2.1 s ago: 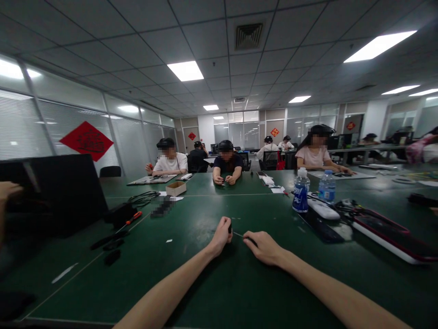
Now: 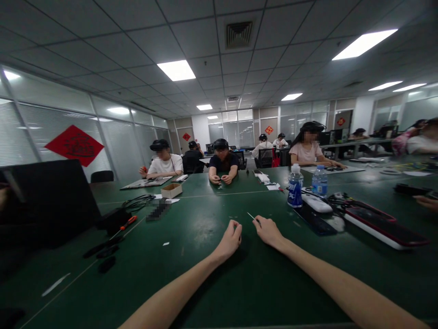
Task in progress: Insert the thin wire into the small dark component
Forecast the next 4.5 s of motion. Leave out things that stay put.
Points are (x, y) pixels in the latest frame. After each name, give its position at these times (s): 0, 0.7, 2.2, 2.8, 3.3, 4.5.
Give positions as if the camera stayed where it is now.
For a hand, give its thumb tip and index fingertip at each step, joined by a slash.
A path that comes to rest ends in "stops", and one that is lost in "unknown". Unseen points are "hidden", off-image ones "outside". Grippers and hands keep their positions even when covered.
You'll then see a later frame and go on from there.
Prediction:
small black plastic component: (240, 237) (229, 229) stops
small screwdriver with dark handle and thin shaft: (257, 222) (247, 232) (245, 236) stops
left hand: (239, 225)/(239, 229) (229, 219)/(230, 224) stops
right hand: (253, 222)/(252, 225) (245, 234)/(243, 234) (244, 239)/(241, 238) stops

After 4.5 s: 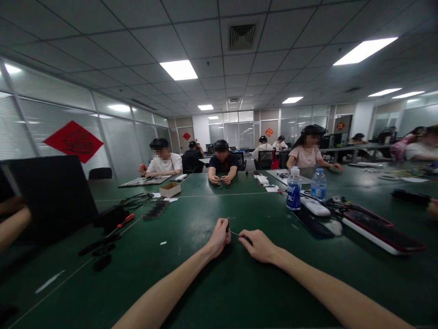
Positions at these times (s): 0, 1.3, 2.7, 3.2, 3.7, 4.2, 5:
small screwdriver with dark handle and thin shaft: (243, 237) (243, 236) (243, 237) (243, 237) (249, 226) (247, 228) (245, 236)
left hand: (227, 219)/(228, 224) (228, 219)/(228, 224) (227, 219)/(228, 224) (226, 220)/(227, 222) (234, 224)/(234, 227) (230, 220)/(230, 227) (229, 219)/(228, 224)
right hand: (242, 240)/(239, 239) (241, 240)/(239, 240) (241, 240)/(240, 239) (241, 239)/(239, 239) (248, 225)/(247, 228) (245, 230)/(242, 230) (243, 239)/(240, 239)

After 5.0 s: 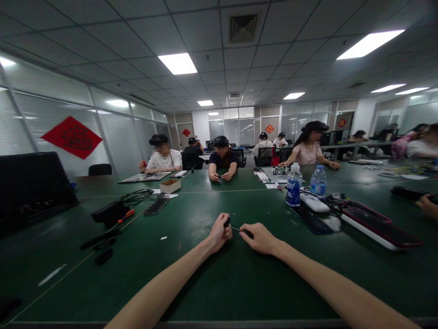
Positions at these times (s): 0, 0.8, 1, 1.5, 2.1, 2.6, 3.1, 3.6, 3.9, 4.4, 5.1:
small black plastic component: (227, 223) (227, 224) (227, 225) (226, 224) (227, 225) (227, 225) (227, 225) (227, 225) (231, 228) (234, 229) (225, 223)
small screwdriver with dark handle and thin shaft: (244, 231) (244, 232) (243, 232) (241, 231) (241, 231) (241, 230) (241, 231) (241, 231) (245, 227) (252, 222) (243, 229)
right hand: (243, 235)/(240, 234) (241, 235)/(240, 235) (240, 235)/(239, 235) (239, 234)/(238, 234) (239, 233)/(239, 234) (240, 233)/(240, 233) (240, 233)/(239, 234) (240, 233)/(240, 233) (243, 227)/(243, 228) (249, 222)/(249, 223) (241, 232)/(239, 232)

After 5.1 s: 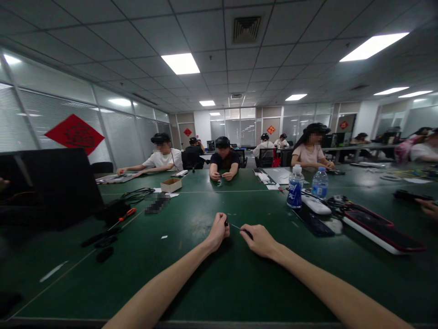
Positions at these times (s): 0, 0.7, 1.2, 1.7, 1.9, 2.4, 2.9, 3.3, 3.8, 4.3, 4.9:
small black plastic component: (226, 224) (227, 223) (228, 225) (228, 226) (238, 233) (230, 225) (224, 217) (225, 219) (220, 215) (225, 216) (221, 212)
small screwdriver with dark handle and thin shaft: (244, 230) (244, 232) (244, 233) (243, 232) (250, 223) (249, 224) (248, 233) (249, 233) (250, 230) (240, 243) (240, 239)
left hand: (226, 214)/(226, 219) (227, 214)/(227, 220) (228, 215)/(228, 219) (227, 215)/(227, 219) (239, 223)/(239, 226) (231, 216)/(231, 220) (225, 210)/(221, 220) (227, 210)/(225, 219) (221, 209)/(218, 218) (226, 209)/(222, 222) (223, 205)/(221, 215)
right hand: (242, 232)/(240, 233) (242, 235)/(239, 234) (241, 235)/(239, 235) (241, 235)/(241, 234) (249, 223)/(248, 225) (247, 225)/(246, 227) (241, 228)/(244, 229) (242, 228)/(243, 230) (242, 227)/(244, 228) (229, 238)/(231, 239) (228, 245)/(233, 240)

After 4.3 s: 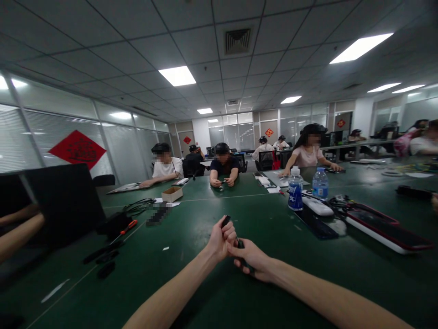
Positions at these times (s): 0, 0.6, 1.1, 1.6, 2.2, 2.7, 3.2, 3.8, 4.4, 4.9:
small black plastic component: (225, 223) (221, 219) (228, 223) (227, 222) (223, 223) (225, 225) (230, 228) (235, 232) (226, 228) (222, 225)
small screwdriver with dark handle and thin shaft: (242, 249) (241, 246) (242, 250) (244, 242) (257, 225) (255, 227) (254, 229) (250, 236) (251, 235) (241, 239)
left hand: (226, 215)/(222, 229) (222, 211)/(221, 222) (227, 214)/(229, 217) (225, 215)/(227, 217) (222, 215)/(224, 219) (225, 217)/(227, 221) (229, 220)/(231, 224) (235, 224)/(237, 228) (227, 219)/(228, 223) (223, 217)/(223, 223)
right hand: (230, 245)/(232, 246) (229, 252)/(235, 247) (229, 253)/(232, 247) (234, 250)/(238, 244) (255, 231)/(256, 229) (253, 231)/(252, 231) (251, 233)/(251, 233) (247, 249)/(246, 236) (244, 234)/(246, 236) (241, 243)/(236, 238)

